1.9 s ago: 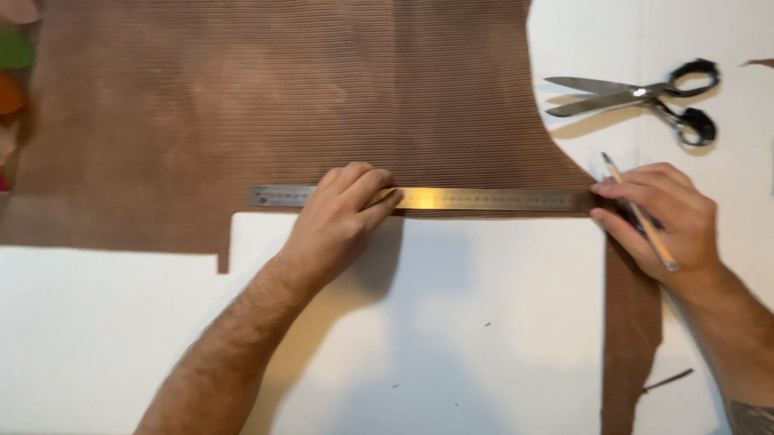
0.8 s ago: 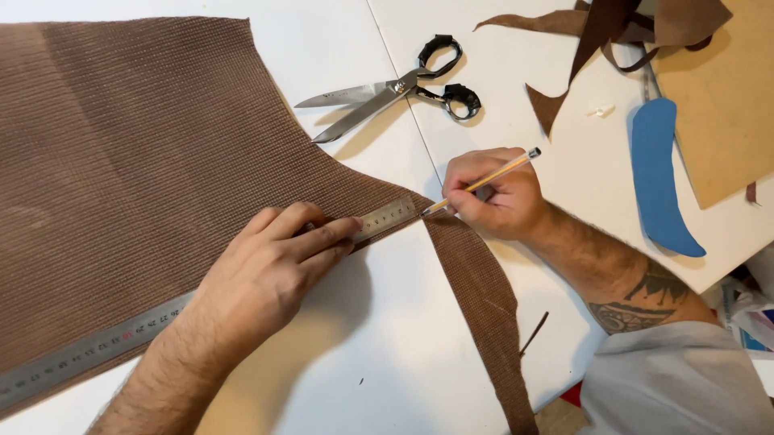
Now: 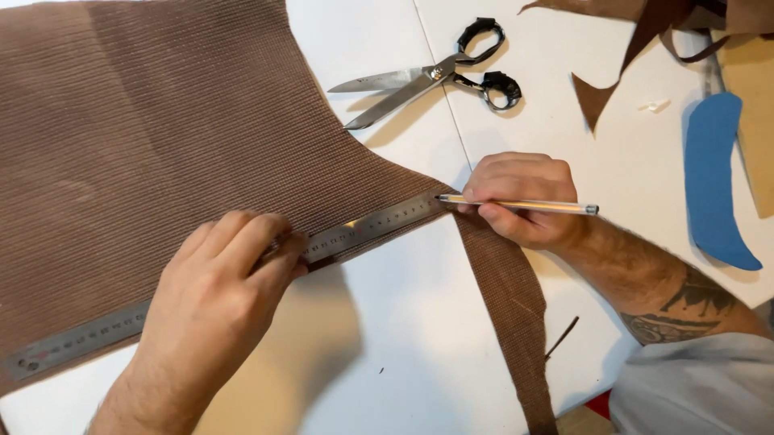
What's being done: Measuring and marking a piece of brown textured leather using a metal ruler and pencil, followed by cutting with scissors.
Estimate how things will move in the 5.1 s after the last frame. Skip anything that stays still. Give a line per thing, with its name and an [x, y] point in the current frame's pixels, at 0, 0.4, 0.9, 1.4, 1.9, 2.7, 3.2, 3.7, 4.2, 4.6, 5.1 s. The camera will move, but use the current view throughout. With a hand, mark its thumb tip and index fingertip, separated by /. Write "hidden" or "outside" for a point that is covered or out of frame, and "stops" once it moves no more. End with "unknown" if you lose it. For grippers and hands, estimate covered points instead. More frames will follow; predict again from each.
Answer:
metal ruler: [248, 273] [253, 273] [252, 273] [254, 274] [253, 271] [211, 284] [221, 278] [230, 274] [226, 280] [206, 290] [223, 282]
orange striped pen: [518, 204] [478, 207] [477, 205] [480, 203] [540, 152] [508, 187] [502, 195] [499, 197] [472, 217] [462, 218] [456, 213]
left hand: [301, 252]/[294, 242] [174, 317]/[152, 285] [104, 336]/[101, 312] [101, 336]/[104, 311] [104, 335]/[99, 309] [403, 215]/[394, 216] [398, 216]/[392, 217] [393, 205]/[375, 223] [366, 224]/[350, 244] [341, 246]/[352, 235] [313, 255]/[312, 255]
right hand: [481, 203]/[470, 197] [442, 213]/[439, 199] [432, 204]/[438, 197] [436, 203]/[438, 192] [500, 162]/[490, 162] [465, 190]/[472, 197] [457, 196]/[463, 200] [452, 200]/[457, 204] [430, 222]/[433, 222] [417, 226]/[421, 224] [409, 224]/[415, 226]

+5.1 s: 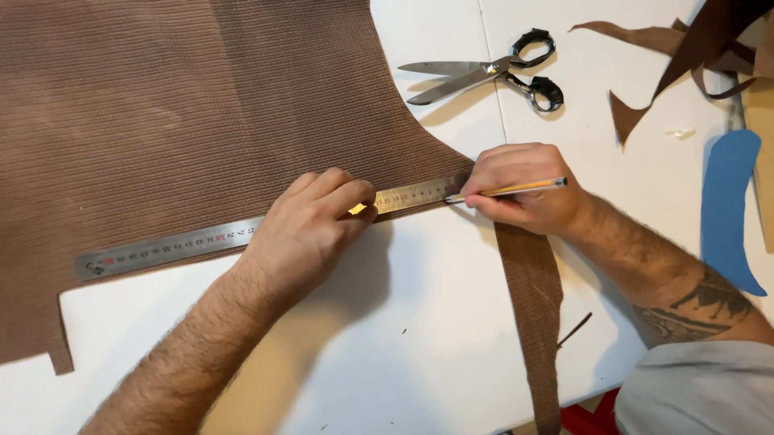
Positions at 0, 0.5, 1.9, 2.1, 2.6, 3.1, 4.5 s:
metal ruler: [284, 226] [279, 226] [293, 218] [298, 219] [282, 220] [269, 226] [224, 230]
orange striped pen: [507, 190] [472, 194] [422, 212] [393, 222] [346, 233] [339, 230] [260, 252]
left hand: [366, 216]/[365, 215] [358, 220]/[360, 214] [278, 231]/[276, 234] [278, 230]/[281, 231] [272, 232]/[279, 225] [170, 257]/[177, 249] [93, 259]/[114, 253]
right hand: [463, 195]/[466, 198] [427, 204]/[433, 204] [383, 211]/[381, 218] [354, 229]/[349, 230] [309, 245]/[304, 240] [294, 235]/[297, 238] [219, 259]/[230, 258]

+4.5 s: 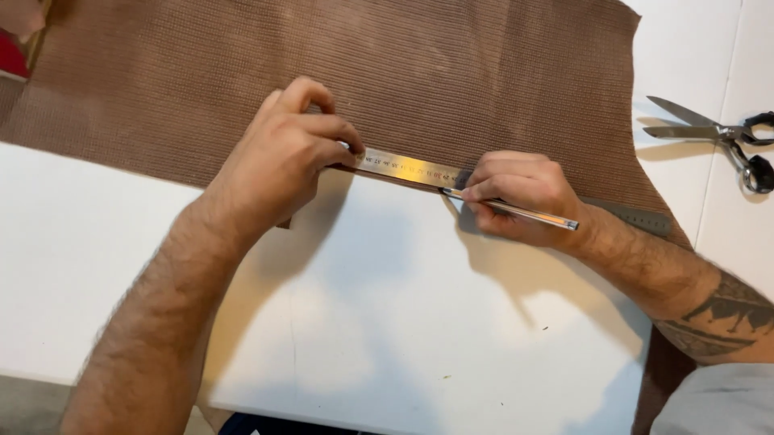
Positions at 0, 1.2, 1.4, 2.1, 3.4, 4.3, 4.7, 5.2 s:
metal ruler: [455, 178] [381, 162] [348, 163] [466, 187] [562, 198] [576, 188] stops
orange striped pen: [509, 208] [403, 206] [380, 204] [735, 203] outside [766, 266] [753, 256] [744, 216]
left hand: [345, 157]/[360, 159] [356, 160]/[355, 163] [359, 162]/[354, 164] [334, 158]/[357, 171] [672, 238]/[664, 234] [680, 231]/[672, 226] stops
right hand: [466, 199]/[475, 202] [360, 189]/[366, 184] [335, 185]/[344, 180] [704, 165]/[676, 155] [752, 247]/[744, 238] [723, 245]/[724, 245] [709, 245]/[710, 240] [710, 219]/[702, 226]

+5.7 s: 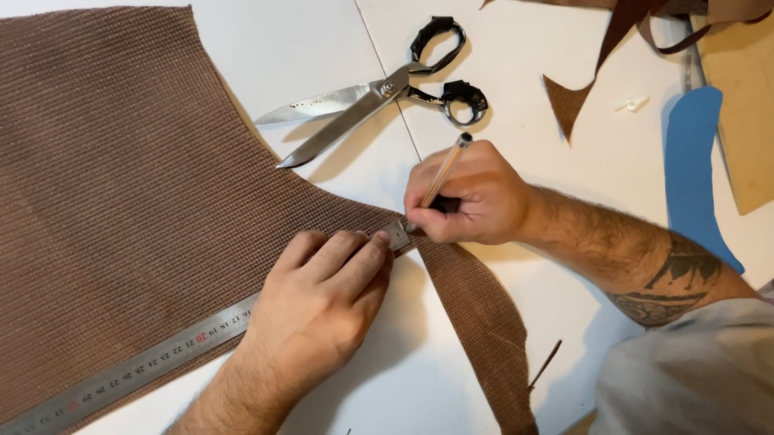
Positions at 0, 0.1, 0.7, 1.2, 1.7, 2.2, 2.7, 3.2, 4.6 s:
metal ruler: [189, 344] [189, 342] [191, 342] [194, 346] [190, 344] [191, 343] [161, 361] [173, 352] [172, 350]
orange striped pen: [439, 181] [437, 187] [445, 173] [477, 210] [468, 205] [445, 216] [440, 216] [402, 231] [361, 235]
left hand: [384, 263]/[382, 248] [384, 261]/[382, 246] [386, 261]/[382, 246] [409, 296]/[388, 250] [452, 329]/[391, 258] [443, 335]/[384, 256] [341, 397]/[269, 318] [354, 375]/[263, 317] [349, 392]/[270, 318]
right hand: [408, 207]/[413, 215] [407, 209]/[415, 217] [409, 192]/[412, 204] [421, 213]/[427, 218] [412, 215]/[417, 220] [394, 230]/[396, 229] [389, 232]/[390, 236] [356, 244]/[359, 246] [315, 255]/[318, 257]

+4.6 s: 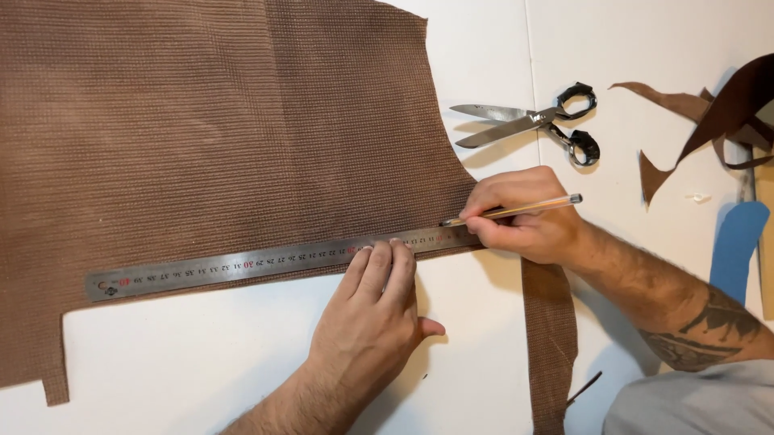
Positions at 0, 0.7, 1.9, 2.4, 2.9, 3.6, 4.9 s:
metal ruler: [324, 255] [324, 252] [324, 253] [320, 253] [299, 251] [286, 256] [164, 264]
orange striped pen: [512, 210] [456, 222] [408, 227] [397, 228] [312, 235] [351, 225] [197, 234]
left hand: [458, 331]/[402, 258] [467, 348]/[407, 253] [350, 358]/[285, 266] [351, 358]/[289, 268] [358, 352]/[291, 270] [307, 330]/[197, 271] [311, 329]/[217, 279]
right hand: [467, 216]/[466, 218] [416, 227]/[412, 229] [364, 231]/[367, 234] [351, 232]/[354, 236] [267, 245]/[274, 249] [304, 231]/[310, 233] [149, 248]/[157, 258]

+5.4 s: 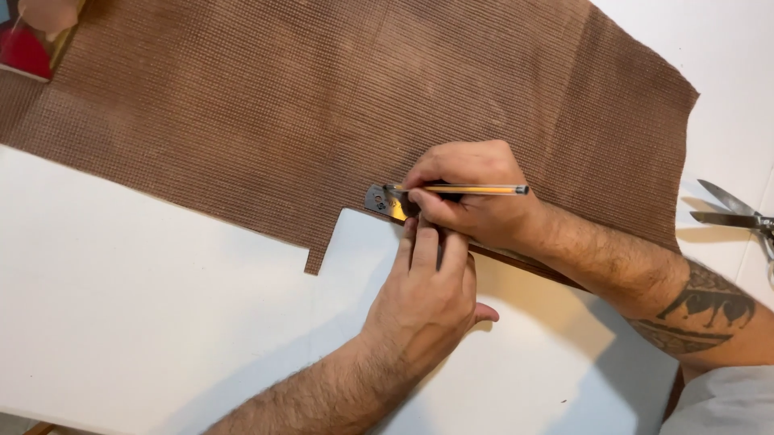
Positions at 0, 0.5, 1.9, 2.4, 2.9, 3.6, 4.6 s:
metal ruler: [389, 202] [393, 202] [536, 291] [334, 160] [234, 367] [346, 185] [353, 193]
orange striped pen: [457, 188] [452, 181] outside outside outside [518, 258] [570, 271]
left hand: [494, 324]/[453, 252] [498, 321]/[458, 251] [449, 275]/[458, 281] [446, 343]/[441, 332] [418, 383]/[414, 350] [210, 150]/[159, 108] [213, 146]/[206, 126]
right hand: [411, 186]/[409, 189] [404, 182]/[404, 185] [750, 396]/[735, 366] outside [458, 417]/[450, 410] [485, 251]/[486, 238] [538, 254]/[541, 244]

